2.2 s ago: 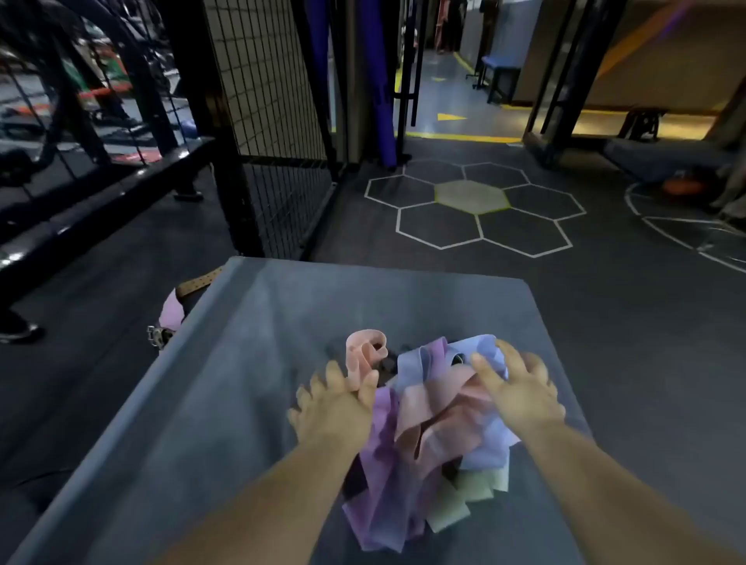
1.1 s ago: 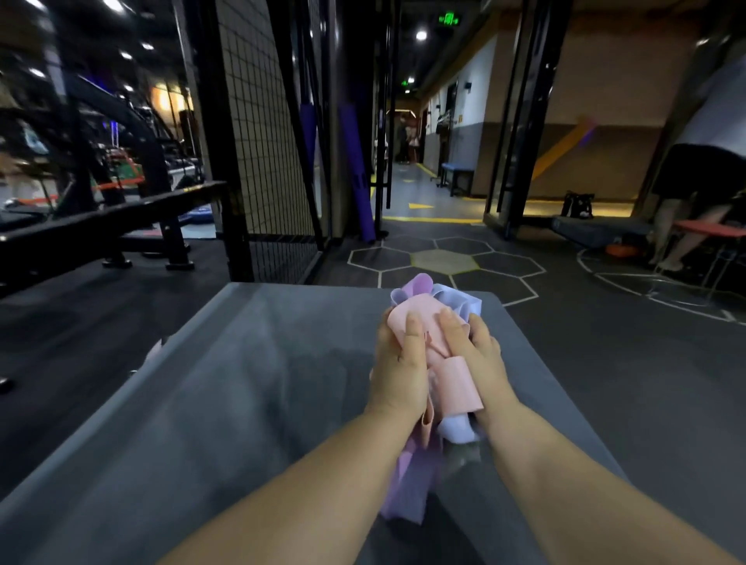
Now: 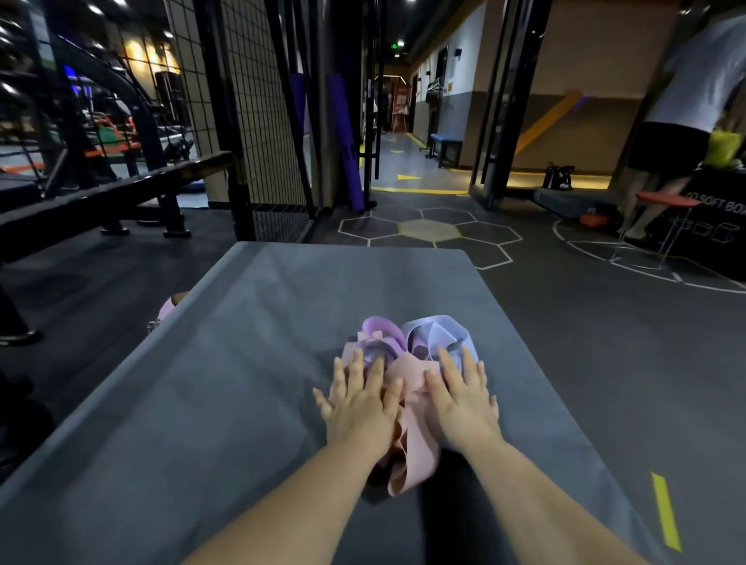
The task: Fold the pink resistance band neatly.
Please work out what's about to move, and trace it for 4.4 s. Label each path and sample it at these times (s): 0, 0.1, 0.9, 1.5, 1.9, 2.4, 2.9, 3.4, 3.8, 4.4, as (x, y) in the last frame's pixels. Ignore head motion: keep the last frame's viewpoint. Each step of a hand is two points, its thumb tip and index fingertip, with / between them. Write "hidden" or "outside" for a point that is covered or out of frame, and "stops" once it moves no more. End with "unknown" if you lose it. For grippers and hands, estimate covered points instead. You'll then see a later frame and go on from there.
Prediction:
pink resistance band: (414, 419) (414, 423) (395, 474) (393, 506) (410, 560) (443, 542) (451, 518) (437, 533) (446, 537) (431, 524)
light purple resistance band: (441, 338) (440, 337) (463, 402) stops
pile of pastel resistance bands: (408, 361) (408, 362) (400, 387) (404, 392) stops
left hand: (392, 378)/(376, 350) (390, 382)/(374, 355) (360, 459)/(355, 423) (359, 497)/(341, 508) (379, 556)/(336, 553) (360, 517)/(347, 523) (336, 506)/(354, 489) (312, 517)/(345, 509) (361, 515)/(382, 499) (389, 505)/(386, 507)
right hand: (430, 370)/(436, 345) (431, 372)/(439, 347) (435, 451)/(443, 415) (420, 503)/(431, 493) (448, 560)/(466, 529) (528, 563)/(521, 498) (560, 528)/(557, 472) (545, 535)/(540, 497) (507, 519)/(522, 503) (471, 517)/(500, 540)

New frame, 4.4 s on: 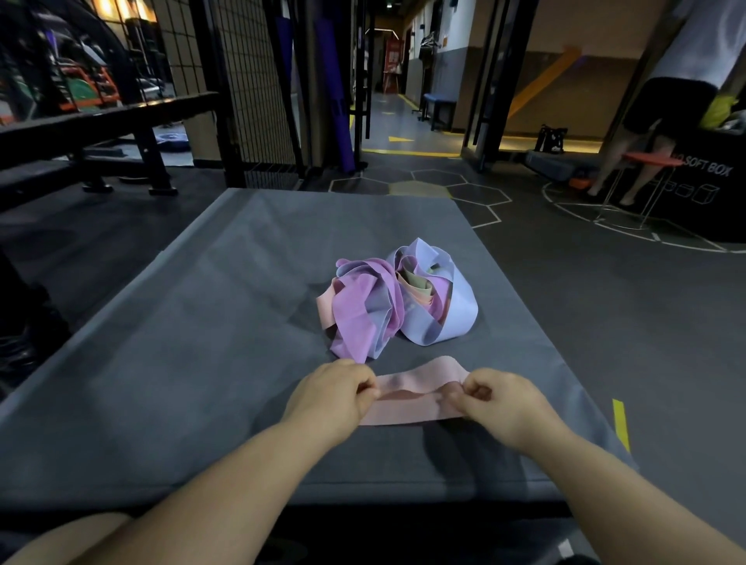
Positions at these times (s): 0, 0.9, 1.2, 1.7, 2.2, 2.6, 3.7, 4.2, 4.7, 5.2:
pink resistance band: (414, 394) (405, 409) (400, 404) (404, 388) (416, 380) (421, 391) (425, 412) (452, 411) (430, 416) (434, 415)
left hand: (378, 381)/(376, 383) (381, 404)/(384, 382) (359, 368)/(363, 360) (326, 350)/(324, 352) (308, 367)/(301, 369) (317, 383)/(315, 375) (316, 400)/(289, 410) (385, 439)/(379, 397) (375, 455)/(379, 377) (377, 455)/(379, 377)
right hand: (447, 389)/(471, 406) (453, 392)/(458, 397) (459, 391)/(462, 393) (492, 366)/(487, 366) (523, 366)/(520, 372) (533, 382)/(528, 386) (538, 391)/(547, 385) (401, 441)/(392, 411) (456, 446)/(437, 379) (500, 433)/(487, 372)

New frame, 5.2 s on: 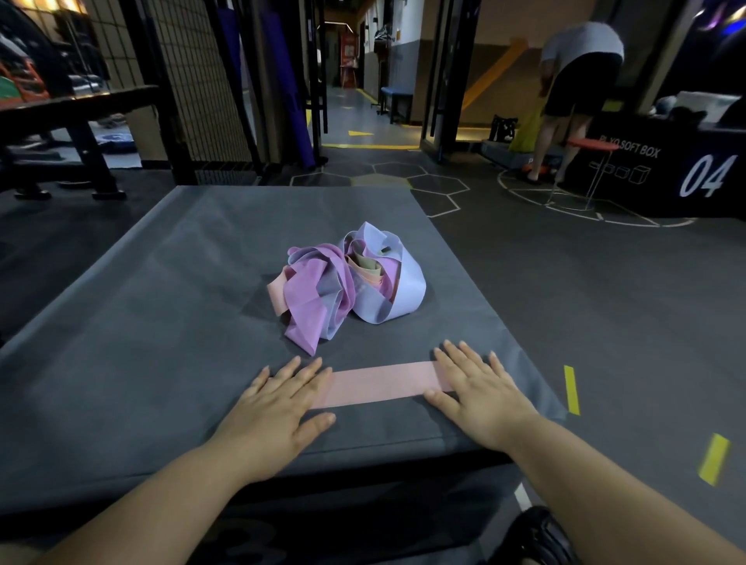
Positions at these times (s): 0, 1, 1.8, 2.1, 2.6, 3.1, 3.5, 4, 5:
pink resistance band: (382, 382) (376, 382) (395, 376) (306, 374) (354, 373) (382, 379) (385, 382) (385, 382) (375, 354)
left hand: (324, 419)/(331, 354) (277, 372)/(262, 375) (289, 397)/(276, 358) (291, 415)/(279, 342) (330, 405)/(324, 340) (346, 404)/(335, 343) (346, 407)/(335, 352) (343, 380)/(333, 365) (328, 361)/(333, 348)
right hand: (439, 389)/(435, 342) (345, 381)/(322, 377) (298, 348)/(306, 376) (279, 352)/(266, 354) (373, 346)/(367, 349) (420, 365)/(428, 363) (422, 376)/(434, 374) (433, 377)/(439, 371) (418, 344)/(416, 342)

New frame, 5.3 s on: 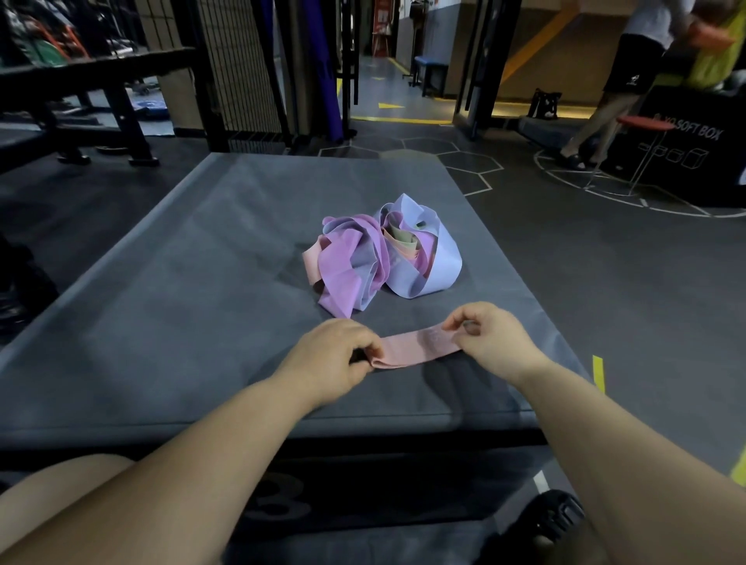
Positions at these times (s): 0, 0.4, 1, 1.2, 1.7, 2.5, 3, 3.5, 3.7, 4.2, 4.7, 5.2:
pink resistance band: (415, 346) (415, 347) (414, 346) (415, 347) (413, 348) (415, 346) (413, 345) (373, 334) (330, 337) (206, 341) (187, 334) (187, 333)
left hand: (370, 363)/(380, 353) (384, 353)/(388, 343) (389, 362)/(397, 326) (390, 367)/(397, 330) (391, 369)/(398, 330) (377, 329)/(370, 321) (378, 347)/(366, 341) (338, 357)/(331, 331) (290, 368)/(281, 361) (157, 377)/(150, 384) (140, 358)/(126, 357) (130, 352)/(126, 354)
right hand: (460, 339)/(447, 334) (464, 340)/(434, 332) (441, 358)/(441, 310) (441, 360)/(441, 312) (439, 358)/(440, 314) (460, 318)/(472, 314) (466, 334)/(470, 344) (410, 304)/(419, 313) (368, 302)/(373, 310) (231, 296)/(236, 292) (209, 292)/(210, 287) (209, 292)/(212, 289)

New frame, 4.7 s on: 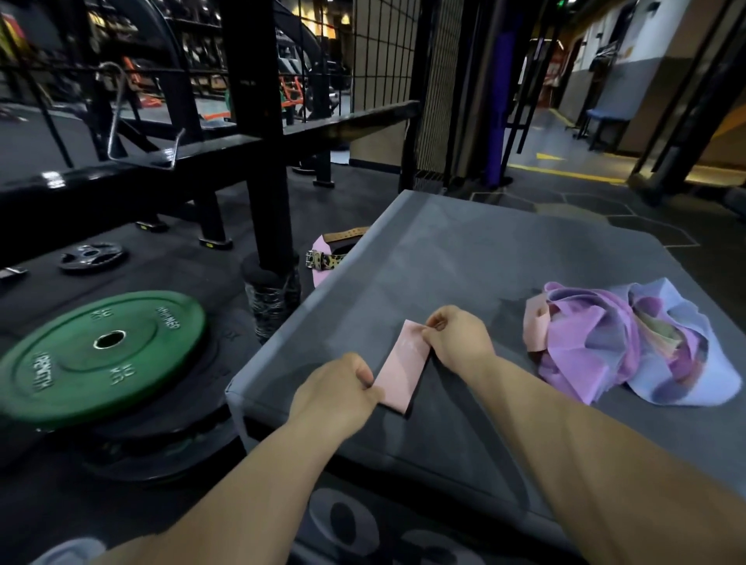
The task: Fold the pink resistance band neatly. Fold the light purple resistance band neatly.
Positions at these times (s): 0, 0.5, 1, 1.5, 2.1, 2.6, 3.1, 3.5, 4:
pink resistance band: (402, 366) (401, 364) (400, 362) (402, 367) (401, 367) (400, 367) (409, 351) (401, 364) (401, 364)
left hand: (380, 383)/(370, 378) (375, 374)/(368, 374) (384, 368)/(383, 348) (381, 375)/(387, 350) (383, 382)/(388, 354) (383, 381)/(388, 354) (422, 370)/(416, 344) (553, 392)/(533, 368) (586, 385)/(577, 363)
right hand: (428, 330)/(429, 327) (427, 331)/(426, 327) (414, 343)/(411, 317) (409, 347)/(409, 320) (409, 348)/(408, 321) (408, 348)/(408, 320) (459, 359)/(456, 325) (624, 406)/(614, 392) (689, 404)/(675, 394)

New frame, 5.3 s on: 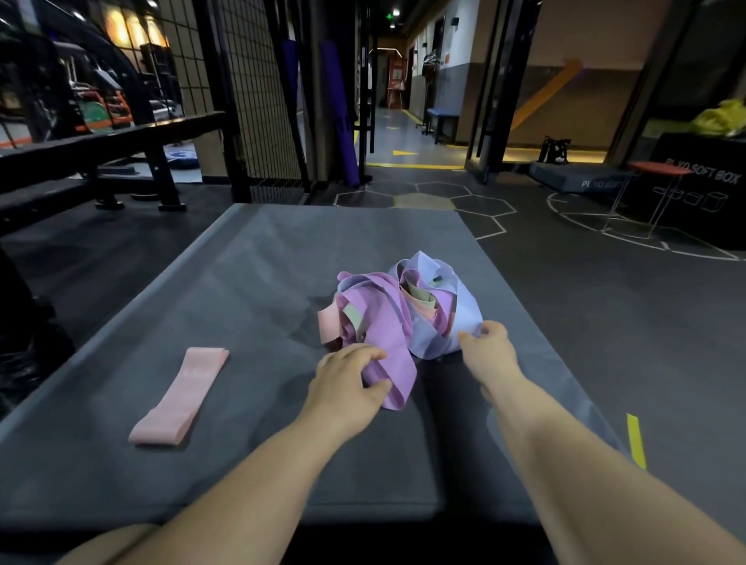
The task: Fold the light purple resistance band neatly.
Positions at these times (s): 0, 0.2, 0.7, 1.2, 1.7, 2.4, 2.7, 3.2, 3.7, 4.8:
light purple resistance band: (452, 309) (449, 308) (443, 318) (437, 323) (417, 340) (458, 341) (475, 352) (508, 423) (520, 421) (432, 418)
pile of pastel resistance bands: (394, 320) (395, 320) (391, 324) (387, 325) (382, 325) (378, 326) (382, 325) (395, 326) stops
left hand: (383, 377)/(385, 348) (398, 379)/(392, 344) (409, 371)/(399, 347) (411, 367)/(409, 354) (410, 364)/(390, 389) (416, 373)/(402, 349) (411, 361)/(402, 346) (416, 368)/(407, 346) (464, 435)/(443, 437) (360, 383)/(355, 369)
right hand: (463, 332)/(475, 326) (460, 322)/(473, 322) (463, 325)/(470, 338) (436, 356)/(449, 331) (429, 356)/(416, 364) (464, 350)/(461, 352) (501, 372)/(485, 374) (515, 393)/(503, 395) (509, 373)/(509, 384) (475, 390)/(473, 400)

